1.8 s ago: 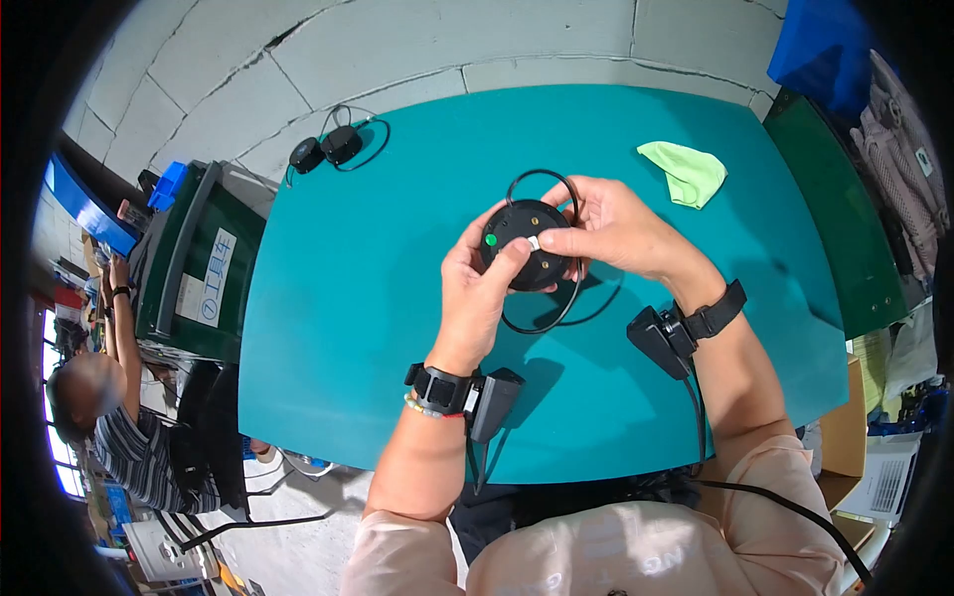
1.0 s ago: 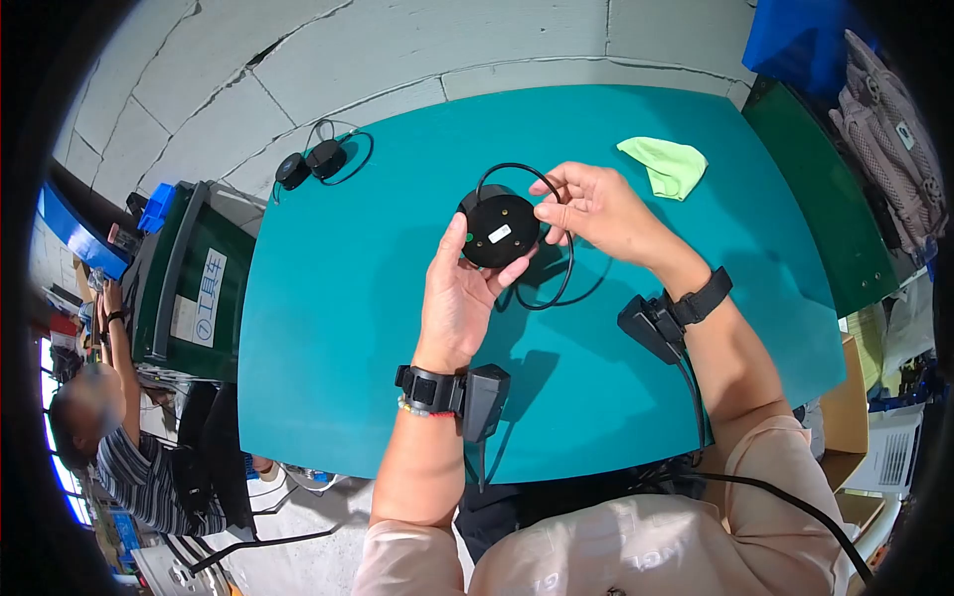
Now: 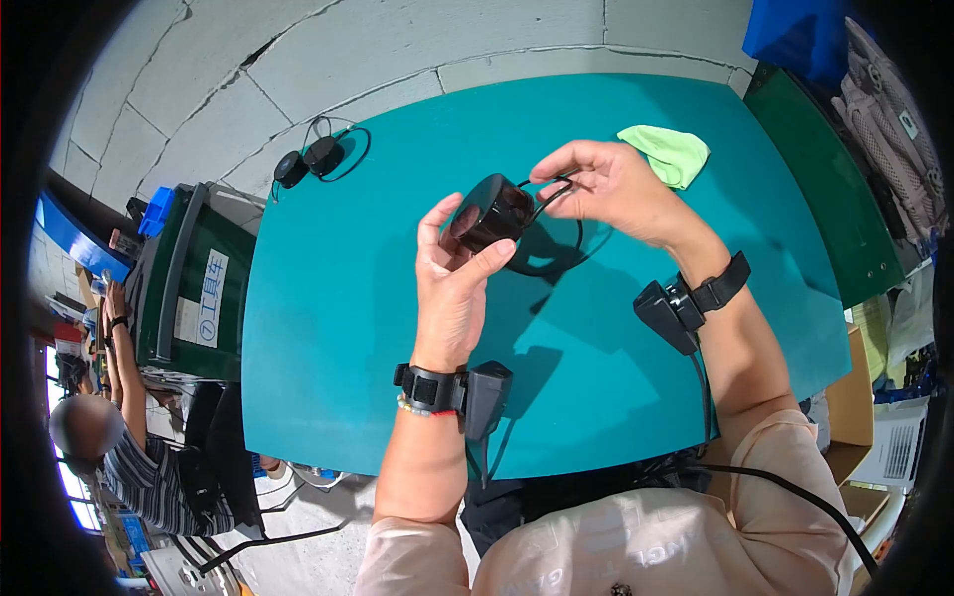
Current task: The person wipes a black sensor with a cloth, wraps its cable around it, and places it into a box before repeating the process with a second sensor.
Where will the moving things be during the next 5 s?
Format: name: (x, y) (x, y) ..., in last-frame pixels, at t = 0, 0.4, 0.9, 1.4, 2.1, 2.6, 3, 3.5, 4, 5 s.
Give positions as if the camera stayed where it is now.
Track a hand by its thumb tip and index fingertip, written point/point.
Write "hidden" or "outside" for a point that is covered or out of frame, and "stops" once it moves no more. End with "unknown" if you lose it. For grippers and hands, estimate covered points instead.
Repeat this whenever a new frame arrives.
round black sensor with cable: (490, 215) (498, 219) (458, 216) (472, 214) (480, 224) (512, 206) (514, 206) (503, 207) (502, 204) (512, 237)
light green cloth: (669, 153) (669, 153) (669, 153) (669, 153) (669, 153) (669, 153) (669, 153) (669, 153) (623, 145) (495, 207)
left hand: (501, 239)/(468, 198) (500, 240)/(492, 202) (455, 227)/(443, 214) (478, 231)/(438, 212) (517, 241)/(452, 206) (506, 231)/(474, 186) (506, 233)/(489, 204) (501, 230)/(486, 209) (500, 230)/(480, 209) (512, 245)/(494, 213)
right hand: (552, 207)/(536, 173) (602, 132)/(605, 123) (711, 94)/(719, 89) (730, 86)/(713, 120) (562, 172)/(557, 184) (530, 213)/(539, 174) (539, 214)/(540, 177) (607, 142)/(599, 131) (638, 153)/(642, 149) (517, 233)/(522, 222)

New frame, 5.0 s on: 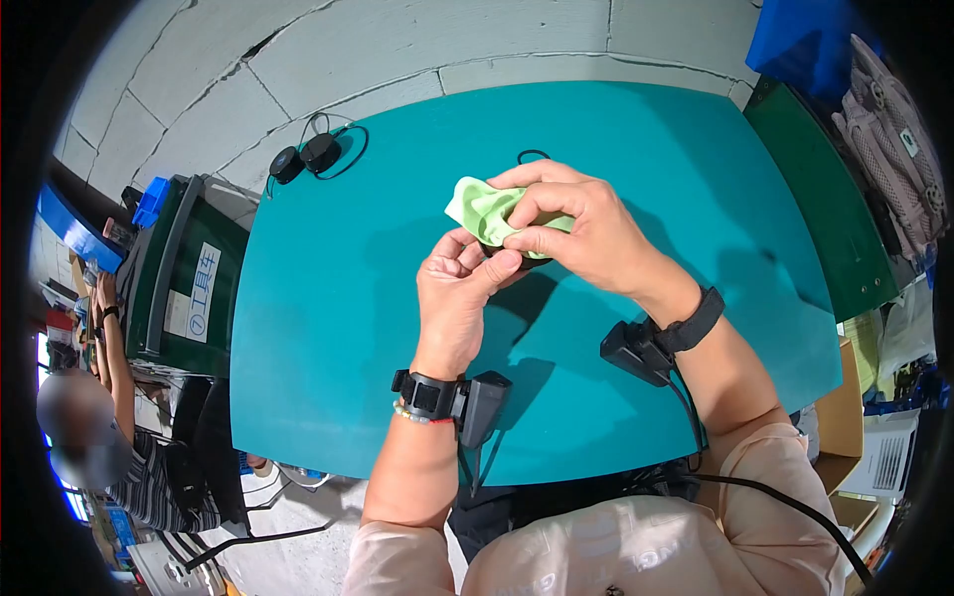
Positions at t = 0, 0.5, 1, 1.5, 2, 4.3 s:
round black sensor with cable: (510, 243) (535, 224) (546, 231) (496, 211) (519, 223) (795, 465)
light green cloth: (495, 213) (567, 160) (555, 163) (705, 158) stops
left hand: (509, 251)/(492, 218) (513, 245)/(508, 222) (532, 255)/(518, 225) (475, 231)/(477, 215) (492, 238)/(502, 218) (514, 253)/(483, 250)
right hand: (515, 239)/(520, 229) (573, 141)/(571, 141) (568, 165)/(575, 159) (646, 176)/(655, 152) (571, 161)/(548, 182) (800, 470)/(792, 469)

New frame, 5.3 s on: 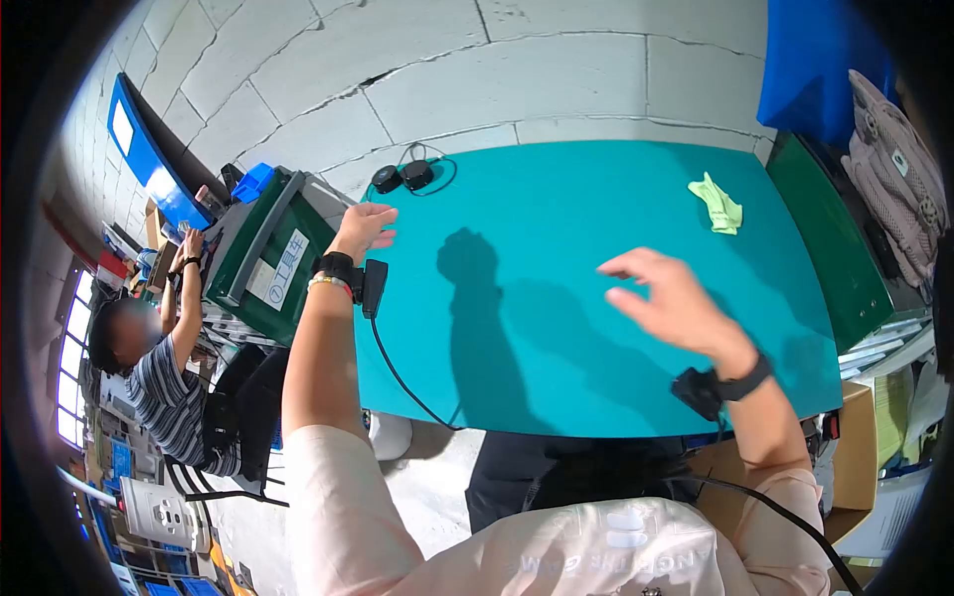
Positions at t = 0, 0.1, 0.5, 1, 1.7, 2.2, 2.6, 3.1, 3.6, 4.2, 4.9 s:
round black sensor with cable: (416, 174) (416, 174) (416, 174) (432, 218) (467, 221) (554, 237) (545, 232) (542, 235) (536, 235) (537, 241) (525, 225)
light green cloth: (718, 204) (718, 204) (718, 204) (718, 204) (718, 204) (718, 204) (718, 204) (715, 202) (564, 236) (559, 233) (563, 226)
left hand: (397, 212)/(394, 213) (396, 215)/(388, 211) (455, 207)/(441, 186) (454, 248)/(452, 245) (485, 243)/(449, 214) (549, 252)/(535, 221) (535, 251)/(529, 225) (539, 252)/(531, 230) (544, 257)/(537, 221) (552, 265)/(540, 223) (526, 249)/(523, 212)
right hand: (622, 298)/(616, 271) (576, 313)/(573, 277) (573, 341)/(569, 287) (576, 330)/(570, 282) (573, 223)/(569, 227) (574, 225)/(564, 209) (562, 217)/(553, 224) (712, 219)/(722, 224) (553, 238)/(552, 211) (544, 232)/(541, 212) (554, 219)/(566, 196)

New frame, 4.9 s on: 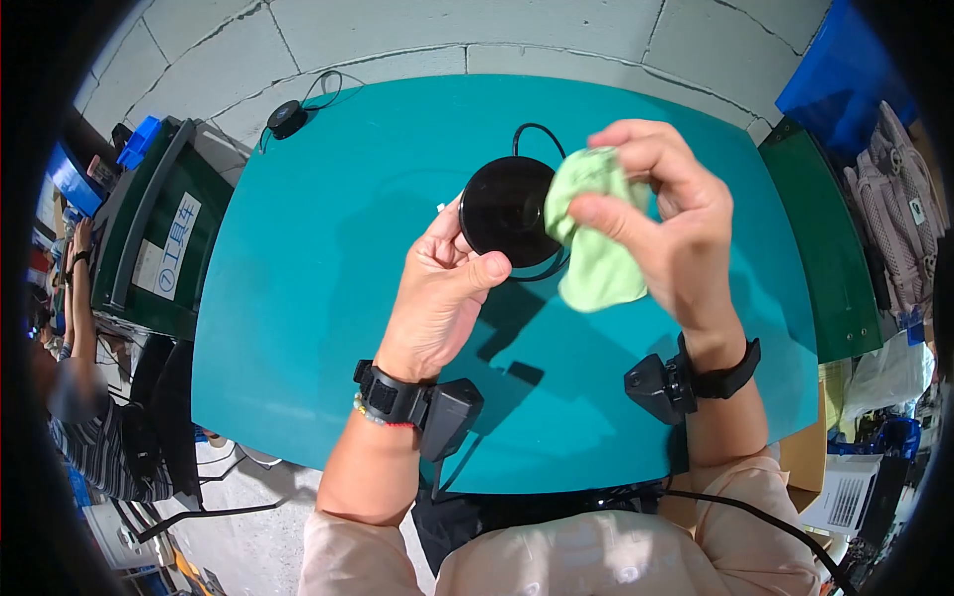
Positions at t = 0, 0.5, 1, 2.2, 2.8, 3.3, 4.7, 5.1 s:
round black sensor with cable: (511, 212) (517, 237) (525, 219) (531, 239) (535, 203) (519, 237) (509, 210) (546, 252)
light green cloth: (596, 231) (559, 236) (535, 243) (729, 234) (729, 234) (729, 234) (740, 167) (752, 225)
left hand: (513, 259)/(497, 180) (558, 284)/(526, 196) (551, 281)/(516, 190) (456, 221)/(523, 208) (495, 226)/(519, 202) (496, 228)/(515, 222) (477, 213)/(504, 199) (538, 282)/(526, 221)
right hand: (573, 210)/(603, 171) (539, 216)/(580, 206) (529, 245)/(574, 247) (554, 301)/(542, 196) (574, 179)/(549, 212) (663, 182)/(672, 161) (767, 182)/(775, 162) (588, 209)/(578, 142)

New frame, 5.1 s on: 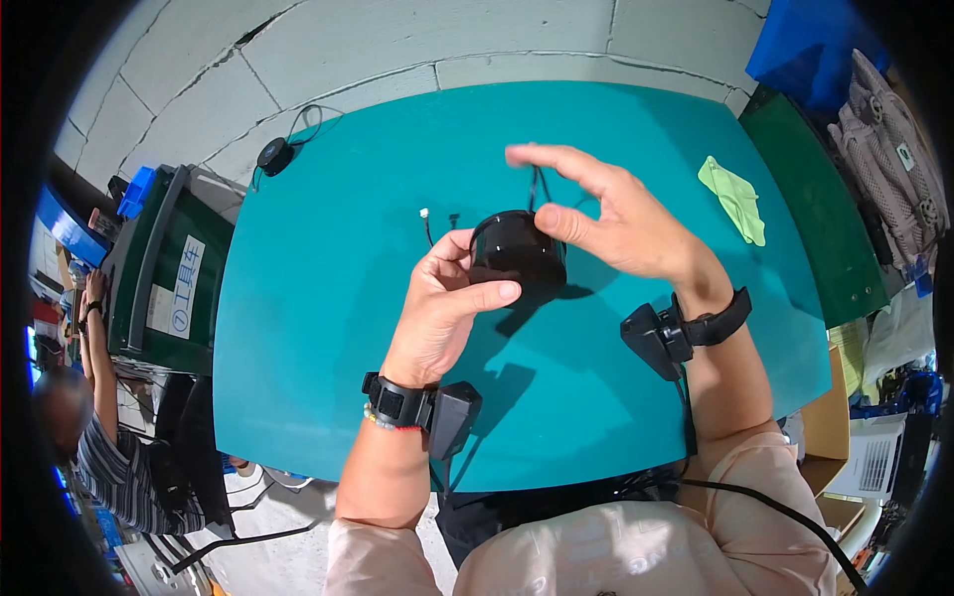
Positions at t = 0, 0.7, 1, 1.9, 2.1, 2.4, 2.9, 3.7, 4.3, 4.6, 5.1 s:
round black sensor with cable: (517, 255) (469, 227) (482, 221) (490, 239) (488, 242) (487, 241) (495, 241) (374, 227) (446, 234) (437, 234) (418, 274)
left hand: (511, 284)/(496, 228) (472, 266)/(450, 186) (508, 278)/(447, 178) (498, 261)/(464, 189) (493, 260)/(460, 188) (483, 256)/(459, 188) (515, 272)/(473, 193) (337, 225)/(370, 206) (376, 213)/(473, 226) (367, 215)/(467, 222) (331, 238)/(463, 258)
right hand: (546, 209)/(532, 146) (538, 246)/(514, 197) (528, 276)/(509, 160) (534, 223)/(514, 192) (540, 222)/(515, 191) (537, 218)/(512, 196) (518, 221)/(521, 198) (720, 137)/(714, 120) (603, 143)/(578, 132) (617, 168)/(588, 175) (570, 153)/(545, 184)

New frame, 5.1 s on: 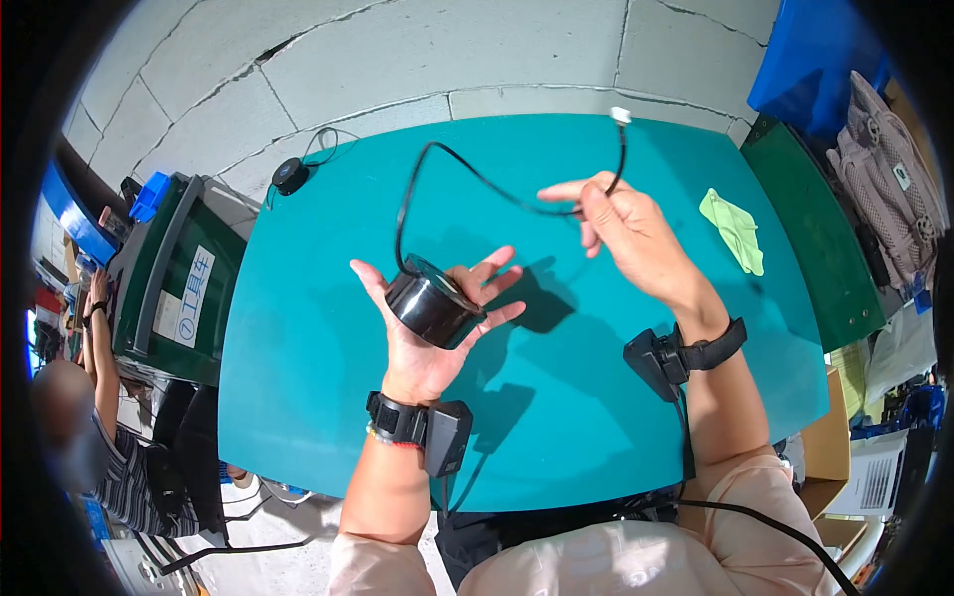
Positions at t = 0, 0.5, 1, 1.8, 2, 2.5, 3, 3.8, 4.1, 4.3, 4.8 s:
round black sensor with cable: (432, 302) (412, 305) (437, 307) (443, 308) (442, 308) (443, 309) (443, 309) (443, 306) (467, 286) stops
left hand: (350, 264)/(475, 288) (339, 269)/(436, 311) (350, 267)/(462, 311) (351, 267)/(464, 314) (354, 266)/(467, 313) (354, 265)/(467, 313) (354, 268)/(465, 314) (365, 261)/(466, 312) (371, 256)/(466, 268) (369, 257)/(460, 263) (370, 257)/(460, 262)
right hand: (577, 192)/(553, 220) (598, 176)/(573, 166) (628, 160)/(589, 170) (623, 173)/(600, 176) (615, 182)/(591, 181) (627, 174)/(598, 194) (610, 184)/(560, 187) (586, 182)/(543, 193) (571, 188)/(534, 215) (576, 188)/(538, 210) (585, 179)/(539, 192)

